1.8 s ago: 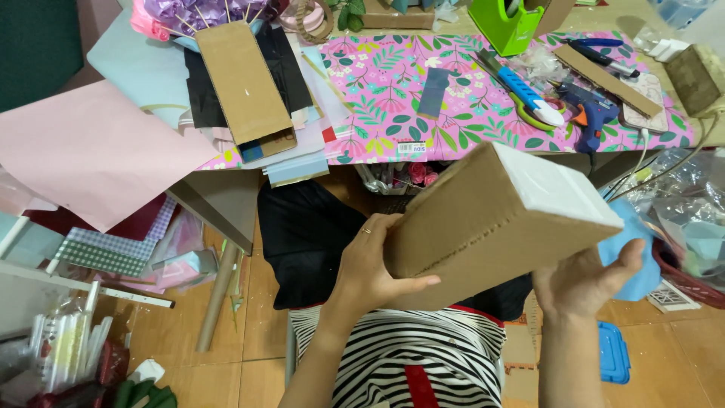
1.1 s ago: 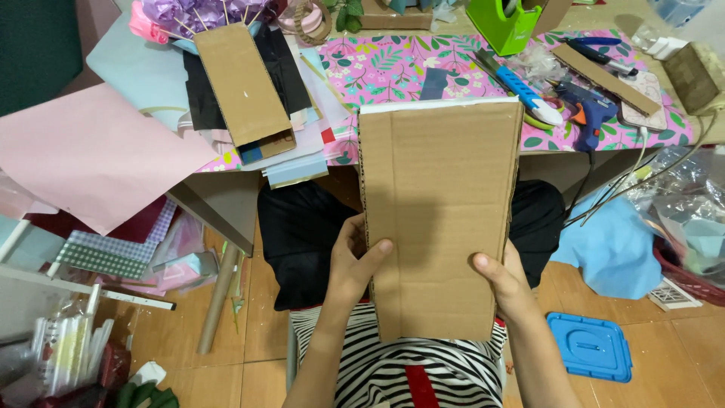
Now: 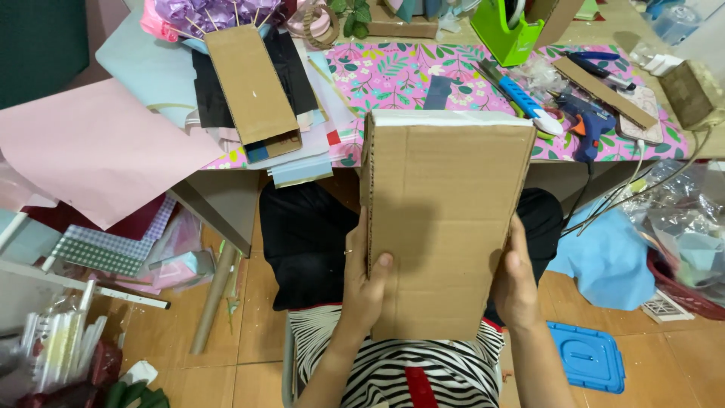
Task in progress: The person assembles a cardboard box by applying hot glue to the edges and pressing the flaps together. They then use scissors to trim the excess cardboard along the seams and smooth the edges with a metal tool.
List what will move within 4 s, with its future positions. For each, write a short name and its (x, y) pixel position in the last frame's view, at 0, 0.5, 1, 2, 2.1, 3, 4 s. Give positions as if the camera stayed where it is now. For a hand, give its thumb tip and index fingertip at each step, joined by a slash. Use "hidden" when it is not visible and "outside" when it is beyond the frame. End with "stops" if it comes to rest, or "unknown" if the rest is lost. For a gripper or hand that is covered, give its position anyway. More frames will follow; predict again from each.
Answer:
brown cardboard box with white base: (442, 224) (465, 205) (454, 209) (496, 226) (494, 231) (450, 242) (435, 224)
left hand: (386, 252)/(360, 210) (430, 271)/(391, 227) (446, 280)/(436, 268) (430, 282)/(412, 227) (436, 288)/(406, 224) (409, 267)/(369, 214) (394, 286)/(344, 227)
right hand: (514, 256)/(500, 202) (488, 254)/(516, 219) (486, 268)/(479, 219) (530, 264)/(524, 226) (528, 267)/(522, 226) (486, 270)/(484, 232) (505, 229)/(475, 246)

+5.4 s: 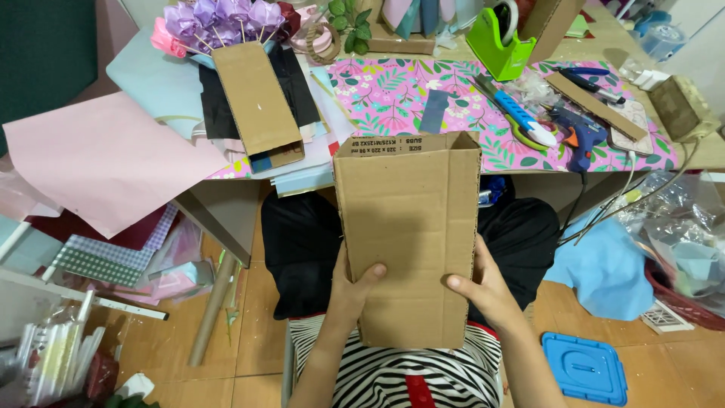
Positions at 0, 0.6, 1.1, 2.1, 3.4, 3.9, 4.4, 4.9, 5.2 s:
brown cardboard box with white base: (410, 238) (400, 218) (324, 194) (328, 190) (293, 183) (273, 184) (273, 183) (258, 182) (265, 183)
green-handled scissors: (511, 121) (511, 121) (511, 121) (511, 121) (496, 114) (497, 122) (497, 127) (481, 167) (429, 273)
blue and white utility knife: (515, 111) (515, 111) (510, 111) (457, 123) stops
left hand: (394, 264)/(358, 224) (371, 261)/(369, 240) (301, 240)/(313, 227) (305, 242)/(316, 232) (267, 241)/(291, 231) (253, 237)/(268, 228) (252, 243)/(273, 227) (240, 245)/(264, 224) (244, 245)/(268, 227)
right hand: (447, 278)/(461, 218) (508, 214)/(469, 204) (513, 134)/(531, 129) (571, 162)/(587, 149) (503, 142)/(516, 147) (488, 156)/(513, 124) (497, 155)/(515, 150) (494, 216)/(491, 189) (457, 323)/(432, 277)

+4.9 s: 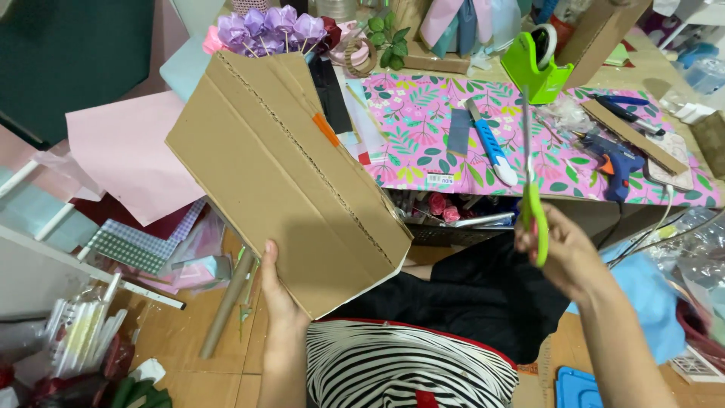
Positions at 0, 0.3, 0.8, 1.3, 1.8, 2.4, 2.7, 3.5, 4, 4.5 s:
brown cardboard box with white base: (292, 185) (298, 186) (312, 187) (313, 184) (318, 186) (339, 192) (333, 190) (355, 199) (356, 200) (377, 207)
green-handled scissors: (530, 190) (461, 289) (448, 293) (452, 293) (454, 298) (458, 300) (451, 296) (461, 299) (461, 295) (471, 293)
left hand: (270, 244)/(293, 227) (273, 244)/(297, 229) (286, 249)/(307, 235) (287, 253)/(314, 238) (289, 252)/(313, 238) (304, 253)/(328, 244) (299, 254)/(323, 243) (317, 258)/(336, 244) (318, 256)/(336, 243) (337, 259)/(353, 247)
right hand: (523, 240)/(521, 212) (479, 344)/(454, 295) (453, 346)/(449, 297) (449, 345)/(453, 294) (454, 343)/(461, 296) (456, 346)/(451, 297) (448, 344)/(448, 297) (458, 344)/(455, 294) (454, 341)/(458, 297) (473, 333)/(461, 301)

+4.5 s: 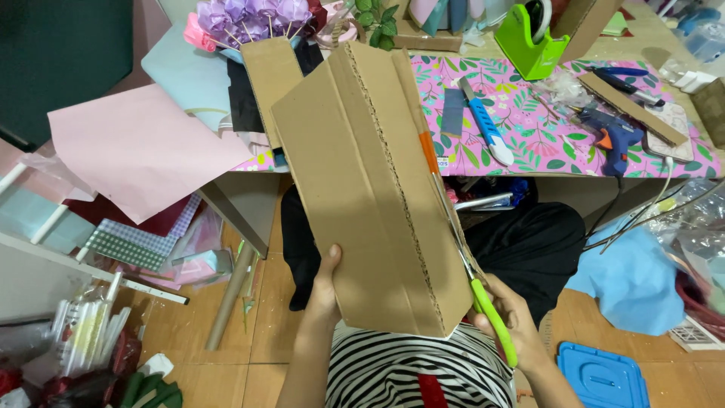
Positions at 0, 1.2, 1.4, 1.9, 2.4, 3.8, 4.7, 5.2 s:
brown cardboard box with white base: (374, 193) (391, 205) (392, 204) (385, 201) (398, 208) (411, 218) (421, 224) (413, 225)
green-handled scissors: (472, 275) (481, 273) (482, 270) (477, 270) (485, 262) (493, 261) (499, 258) (493, 257)
left hand: (336, 248)/(352, 235) (353, 255)/(371, 240) (355, 255)/(374, 239) (348, 254)/(366, 239) (360, 255)/(378, 243) (374, 261)/(397, 250) (381, 265)/(395, 244) (376, 265)/(391, 245)
right hand: (476, 316)/(462, 284) (489, 319)/(475, 260) (486, 312)/(479, 265) (477, 312)/(475, 288) (487, 304)/(482, 268) (491, 303)/(489, 279) (494, 297)/(492, 271) (486, 297)/(493, 284)

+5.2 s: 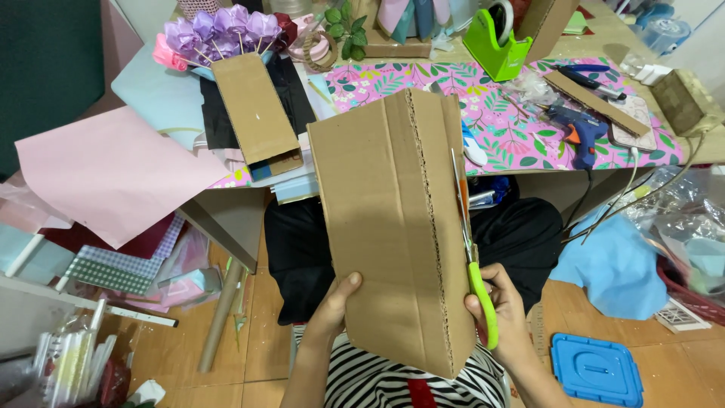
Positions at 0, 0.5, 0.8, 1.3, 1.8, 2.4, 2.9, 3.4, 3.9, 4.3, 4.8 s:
brown cardboard box with white base: (393, 232) (403, 237) (402, 239) (402, 245) (399, 241) (412, 249) (417, 255) (417, 256) (425, 263) (419, 261) (423, 269)
green-handled scissors: (472, 258) (479, 255) (475, 255) (480, 259) (474, 257) (485, 253) (489, 252) (490, 252) (498, 252) (492, 250) (502, 251)
left hand: (358, 275)/(373, 253) (365, 278)/(372, 254) (362, 275)/(380, 259) (364, 284)/(382, 258) (363, 283)/(378, 257) (372, 286)/(380, 262) (375, 288)/(380, 264) (375, 287)/(381, 264) (379, 293)/(381, 265) (375, 290)/(381, 266) (380, 296)/(382, 269)
right hand: (468, 299)/(475, 286) (476, 294)/(472, 275) (471, 294)/(468, 268) (472, 299)/(466, 269) (466, 297)/(463, 276) (476, 289)/(468, 273) (479, 287)/(473, 263) (479, 287)/(473, 262) (488, 287)/(483, 268) (482, 283)/(474, 264) (493, 285)/(486, 260)

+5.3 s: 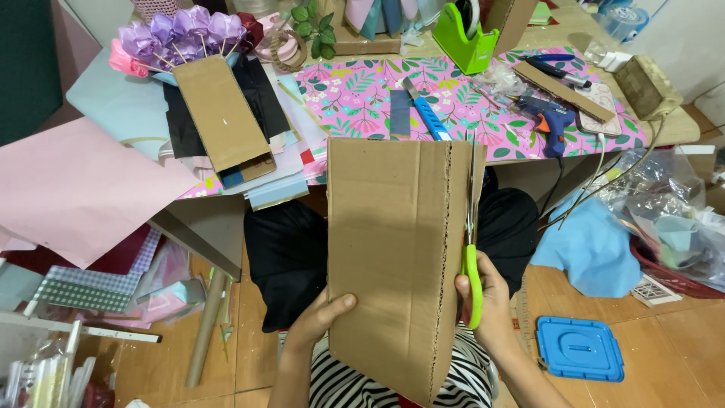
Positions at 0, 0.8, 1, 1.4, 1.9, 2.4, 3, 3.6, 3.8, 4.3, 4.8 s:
brown cardboard box with white base: (397, 266) (401, 269) (398, 270) (397, 271) (400, 271) (418, 278) (415, 277) (402, 272) (362, 267) (374, 280) (409, 310)
green-handled scissors: (470, 240) (477, 239) (480, 238) (478, 236) (476, 234) (501, 232) (497, 228) (497, 216) (508, 209) (537, 209) (595, 221)
thin cardboard offcut strip: hidden hidden hidden hidden hidden (497, 251) (494, 248) (497, 275) (516, 277) (510, 267) (484, 306)
left hand: (353, 296)/(356, 269) (358, 300)/(363, 271) (353, 303)/(359, 274) (353, 302)/(358, 275) (354, 300)/(362, 272) (370, 306)/(379, 278) (368, 302)/(375, 278) (350, 285)/(373, 281) (346, 288)/(369, 284) (335, 282)/(354, 285) (358, 294)/(375, 308)
right hand: (459, 276)/(455, 253) (466, 273)/(459, 250) (469, 273)/(463, 248) (468, 270)/(458, 261) (466, 269)/(459, 255) (488, 266)/(481, 236) (483, 262)/(474, 237) (496, 249)/(476, 233) (501, 240)/(498, 227) (520, 249)/(525, 211) (536, 252)/(555, 225)

